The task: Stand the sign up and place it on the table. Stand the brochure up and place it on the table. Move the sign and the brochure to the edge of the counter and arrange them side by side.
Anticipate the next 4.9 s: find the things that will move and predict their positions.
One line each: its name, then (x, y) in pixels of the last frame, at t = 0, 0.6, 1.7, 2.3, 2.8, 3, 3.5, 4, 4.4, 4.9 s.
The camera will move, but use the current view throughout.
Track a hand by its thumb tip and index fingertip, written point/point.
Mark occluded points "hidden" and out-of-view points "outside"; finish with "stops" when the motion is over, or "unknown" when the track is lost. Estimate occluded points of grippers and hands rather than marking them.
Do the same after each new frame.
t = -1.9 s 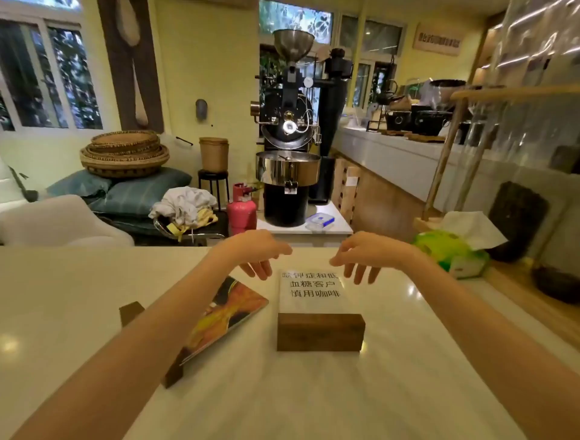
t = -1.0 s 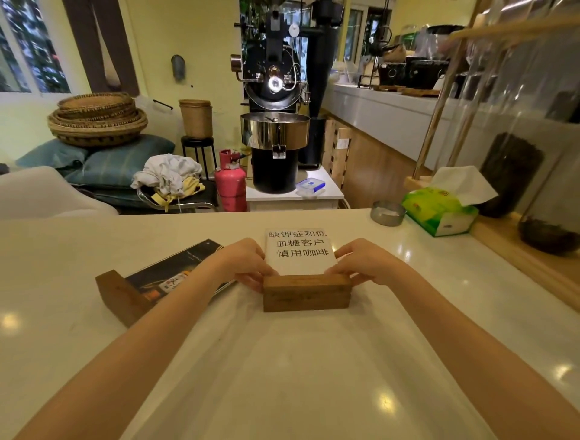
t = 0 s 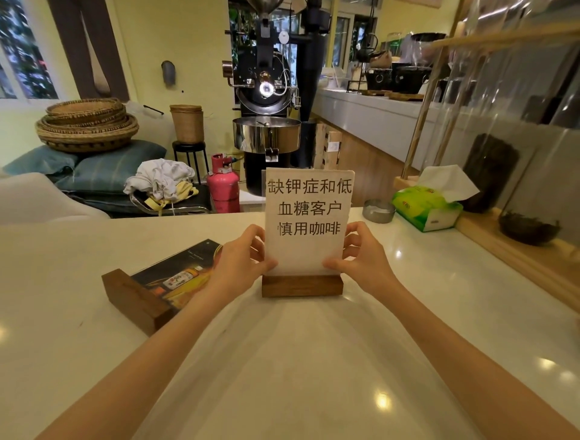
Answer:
white text sign with wooden base: (306, 235) (308, 242) (311, 243) (311, 243) (311, 243) (311, 243) (311, 243) (311, 243) (314, 243) (381, 244)
orange and black brochure with wooden base: (172, 282) (172, 282) (161, 284) (162, 270) (170, 241) (176, 244) (175, 249) (184, 249) (185, 247) (285, 228)
left hand: (277, 260)/(269, 241) (276, 264)/(271, 250) (165, 265)/(163, 262) (162, 267)/(163, 255) (183, 250)/(174, 223) (193, 256)/(180, 233) (203, 266)/(181, 233) (210, 271)/(177, 221) (220, 275)/(182, 220) (298, 257)/(264, 208)
right hand: (321, 258)/(338, 233) (322, 264)/(337, 243) (206, 284)/(202, 302) (195, 282)/(202, 282) (212, 260)/(217, 257) (216, 267)/(220, 259) (215, 272)/(221, 258) (334, 251)/(358, 237) (331, 263)/(330, 236) (401, 266)/(395, 240)

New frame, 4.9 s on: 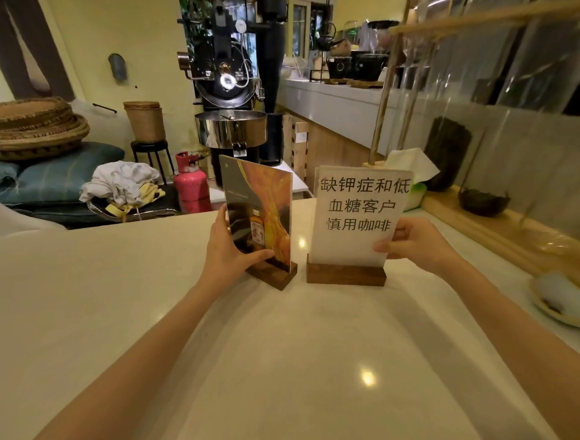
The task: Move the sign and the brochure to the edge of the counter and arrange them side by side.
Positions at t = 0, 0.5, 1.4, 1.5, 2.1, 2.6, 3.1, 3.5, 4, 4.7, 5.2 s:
white text sign with wooden base: (355, 229) (444, 223) (511, 227) (510, 226) (509, 227) (508, 228) (517, 220) stops
orange and black brochure with wooden base: (259, 221) (361, 202) (448, 187) (451, 186) (456, 183) (459, 183) (467, 178) stops
left hand: (275, 250)/(236, 204) (367, 231)/(332, 186) (437, 223)/(414, 170) (439, 222)/(416, 170) (442, 217)/(428, 173) (443, 219)/(432, 178) (455, 214)/(443, 179) (450, 212)/(436, 195) (446, 225)/(442, 215) (447, 226)/(441, 213) (456, 222)/(455, 217)
right hand: (375, 248)/(368, 223) (464, 243)/(460, 224) (534, 246)/(542, 231) (533, 245)/(542, 228) (533, 243)/(541, 231) (532, 242)/(540, 230) (552, 194)/(568, 172) (508, 136)/(504, 137) (475, 154)/(478, 156) (481, 151)/(481, 151) (507, 141)/(514, 158)

